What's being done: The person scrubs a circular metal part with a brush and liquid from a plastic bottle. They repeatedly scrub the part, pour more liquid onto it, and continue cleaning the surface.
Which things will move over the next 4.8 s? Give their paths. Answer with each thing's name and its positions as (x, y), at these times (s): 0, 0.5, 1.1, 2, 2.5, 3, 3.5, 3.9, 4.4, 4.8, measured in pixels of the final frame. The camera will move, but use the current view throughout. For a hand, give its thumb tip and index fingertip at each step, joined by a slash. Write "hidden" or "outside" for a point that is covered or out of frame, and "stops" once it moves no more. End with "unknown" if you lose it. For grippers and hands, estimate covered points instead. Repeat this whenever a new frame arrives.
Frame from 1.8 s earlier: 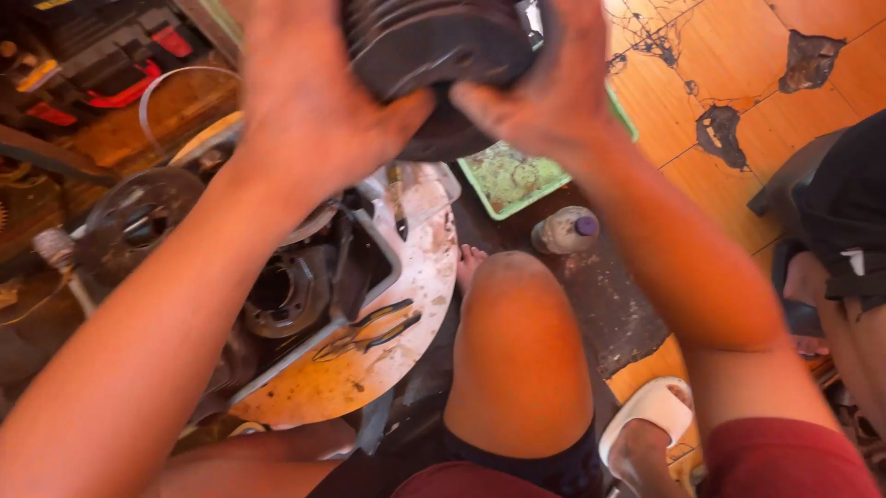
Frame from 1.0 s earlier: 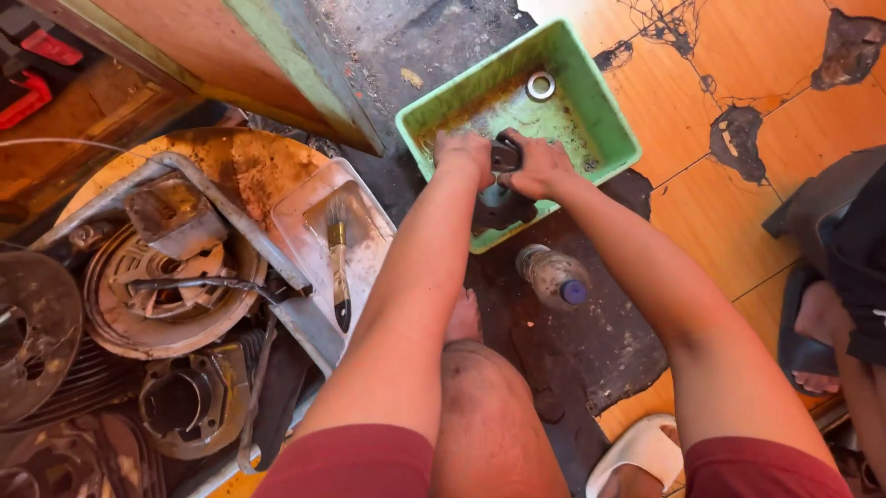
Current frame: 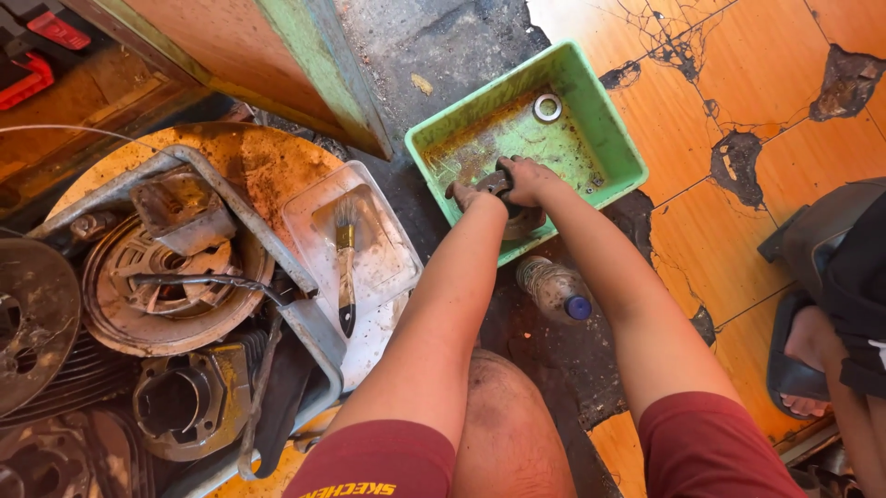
finned metal engine cylinder: (508, 208) (477, 234) stops
round metal plate with holes: (8, 326) (8, 326) (8, 326) outside (54, 299) (99, 357) (161, 338) (142, 343) (136, 349) (131, 348)
black-handled paintbrush: (345, 263) (345, 263) (345, 263) (345, 263) (345, 263) (342, 262) (340, 262) (346, 227) (298, 249) (280, 214)
left hand: (478, 215)/(491, 200) (468, 202)/(475, 191) (123, 445)/(128, 417) outside outside outside outside outside outside outside
right hand: (503, 197)/(500, 163) (462, 138)/(459, 115) (343, 333)/(317, 307) (4, 470)/outside (36, 443)/outside (144, 337)/(166, 348) (329, 300)/(328, 258) (360, 250)/(356, 236) (283, 291)/(290, 254) (249, 240)/(259, 213)

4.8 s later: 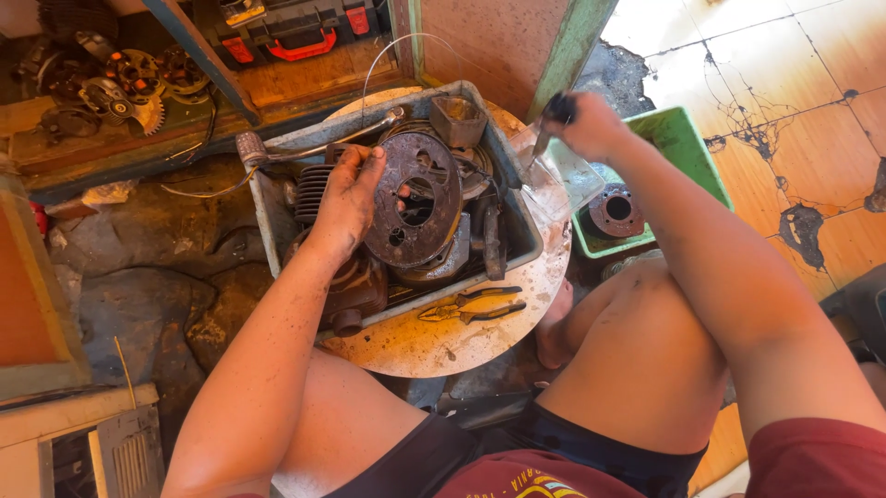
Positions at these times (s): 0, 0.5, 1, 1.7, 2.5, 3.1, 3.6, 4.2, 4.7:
round metal plate with holes: (411, 199) (395, 194) (394, 190) (394, 191) (393, 191) (393, 188) (390, 189) (388, 190) (383, 191)
black-handled paintbrush: (547, 130) (439, 138) (423, 157) (442, 201) (420, 198) (444, 190) (458, 150) (388, 170) (395, 201)
left hand: (376, 149)/(383, 165) (376, 142)/(389, 152) (335, 136)/(360, 143) (340, 141)/(352, 140) (345, 144)/(350, 139) (342, 141)/(345, 137) (340, 142)/(344, 137) (307, 130)/(355, 146) (301, 121)/(341, 128)
right hand: (537, 134)/(541, 124) (436, 153)/(428, 141) (424, 163)/(416, 166) (438, 216)/(428, 206) (429, 197)/(422, 174) (438, 195)/(433, 184) (454, 162)/(456, 156) (384, 176)/(377, 178) (385, 208)/(378, 214)

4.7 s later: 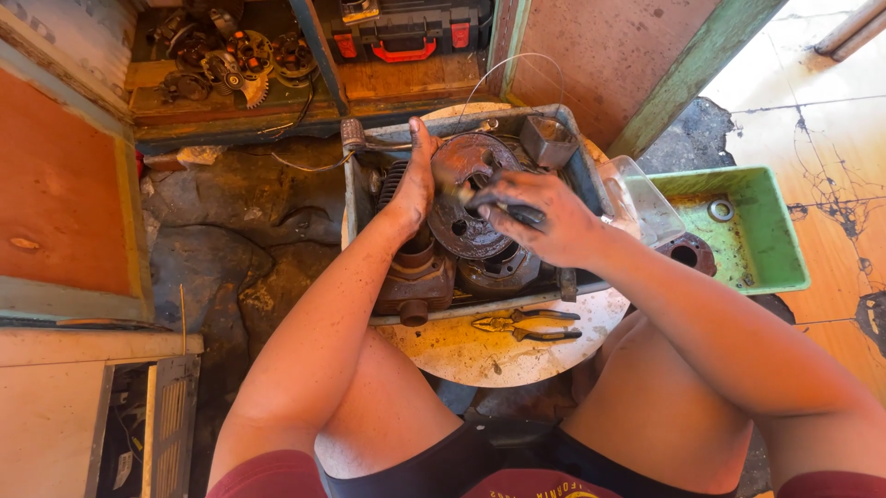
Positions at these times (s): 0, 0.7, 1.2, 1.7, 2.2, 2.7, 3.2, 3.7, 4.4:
round metal plate with holes: (473, 196) (474, 195) (477, 196) (478, 197) (473, 198) (475, 198) (478, 200) (477, 198) (495, 197)
black-handled paintbrush: (498, 206) (519, 209) (630, 179) (633, 182) (538, 167) (523, 158) (536, 201) (538, 142) (500, 209)
left hand: (419, 118)/(441, 132) (435, 129)/(444, 143) (454, 129)/(430, 139) (452, 131)/(432, 140) (424, 135)/(431, 146) (433, 126)/(434, 136) (441, 127)/(439, 132) (435, 128)/(441, 136) (471, 114)/(475, 139)
right hand: (488, 210)/(480, 215) (514, 218)/(507, 207) (634, 183)/(628, 183) (634, 185)/(628, 189) (557, 169)/(548, 165) (527, 161)/(514, 162) (530, 211)/(522, 204) (537, 155)/(536, 149) (490, 219)/(489, 207)

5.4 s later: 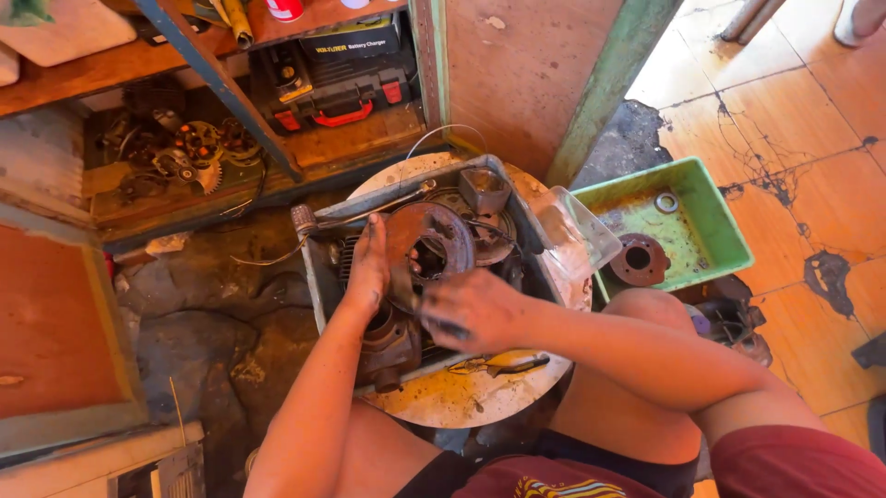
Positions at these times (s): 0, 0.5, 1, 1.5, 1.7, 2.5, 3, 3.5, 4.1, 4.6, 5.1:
round metal plate with holes: (426, 256) (426, 262) (426, 265) (429, 262) (430, 257) (425, 267) (424, 268) (420, 277) (423, 273) (423, 273) (417, 278)
black-handled paintbrush: (431, 315) (450, 256) (471, 271) (463, 290) (439, 302) (454, 281) (476, 253) (485, 248) (482, 252) (481, 255) (478, 260)
left hand: (377, 214)/(375, 208) (389, 216)/(403, 212) (376, 222)/(378, 217) (370, 226)/(375, 218) (372, 219)/(381, 214) (369, 232)/(387, 220) (386, 233)/(394, 227) (411, 304)/(391, 256) (414, 309)/(405, 287) (416, 299)/(418, 288) (315, 258)/(309, 263)
right hand: (431, 328)/(423, 318) (448, 269)/(445, 264) (473, 284)/(475, 269) (455, 299)/(457, 287) (447, 303)/(438, 300) (454, 276)/(451, 283) (472, 243)/(473, 252) (484, 250)/(483, 251) (478, 258)/(479, 248) (481, 265)/(477, 239) (476, 263)/(471, 240)

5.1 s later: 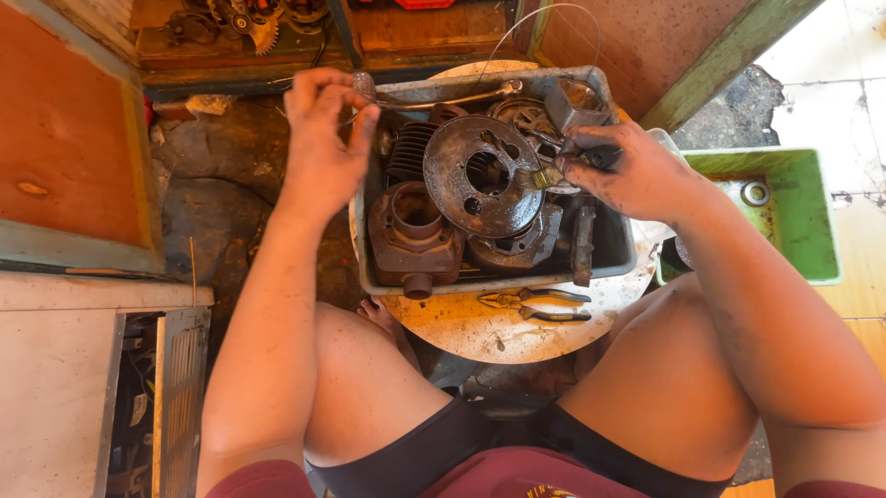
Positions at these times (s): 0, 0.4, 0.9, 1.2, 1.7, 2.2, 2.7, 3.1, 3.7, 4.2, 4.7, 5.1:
round metal plate with holes: (483, 176) (483, 176) (483, 176) (486, 180) (493, 170) stops
black-handled paintbrush: (565, 169) (564, 168) (561, 162) (532, 153) (563, 124) (525, 168) (502, 216) (573, 123) (578, 133) (506, 213) (531, 159) (539, 211)
left hand: (376, 112)/(367, 116) (321, 153)/(322, 151) (375, 157)/(370, 141) (439, 137)/(423, 137) (458, 123)/(458, 121) (456, 85)/(457, 108) (438, 94)/(476, 117) (438, 82)/(492, 121) (440, 88)/(487, 119) (435, 88)/(472, 116) (441, 86)/(490, 124) (439, 89)/(479, 118)
right hand: (565, 169)/(561, 144) (563, 169)/(562, 171) (558, 164)/(565, 171) (524, 164)/(518, 159) (563, 131)/(564, 116) (528, 177)/(520, 172) (493, 224)/(481, 222) (575, 131)/(580, 130) (576, 134)/(580, 135) (500, 223)/(490, 223) (524, 160)/(515, 159) (548, 222)/(531, 193)

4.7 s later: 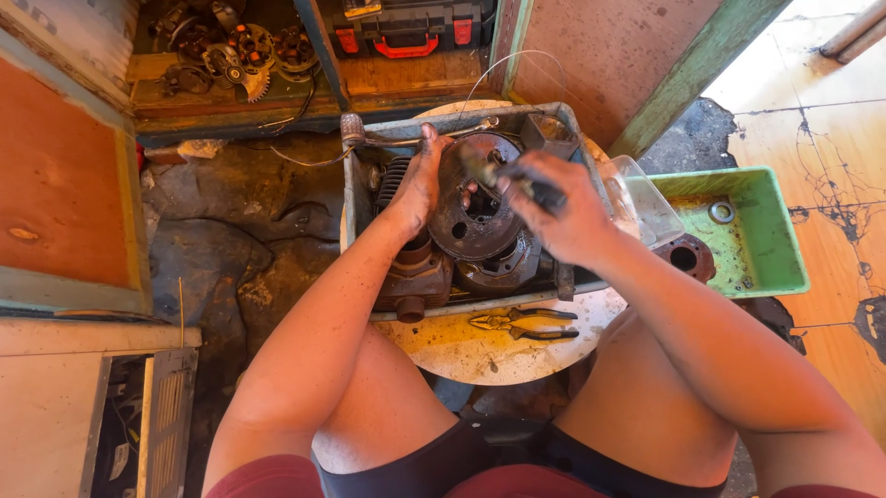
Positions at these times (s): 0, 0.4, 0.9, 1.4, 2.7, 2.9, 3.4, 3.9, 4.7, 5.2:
black-handled paintbrush: (512, 183) (523, 230) (496, 211) (531, 169) (536, 152) (545, 155) (524, 221) (521, 175) (616, 148) (576, 232)
left hand: (427, 122)/(473, 154) (425, 125)/(463, 149) (421, 128)/(455, 150) (427, 123)/(470, 157) (417, 122)/(469, 149) (417, 123)/(467, 152) (421, 119)/(478, 150) (421, 122)/(463, 145) (464, 144)/(446, 165) (440, 164)/(431, 162)
right hand: (506, 183)/(497, 183) (532, 239)/(515, 214) (500, 215)/(488, 213) (525, 171)/(516, 172) (528, 155)/(529, 163) (533, 157)/(542, 161) (523, 234)/(510, 226) (518, 180)/(511, 181) (616, 132)/(612, 148) (586, 277)/(571, 250)

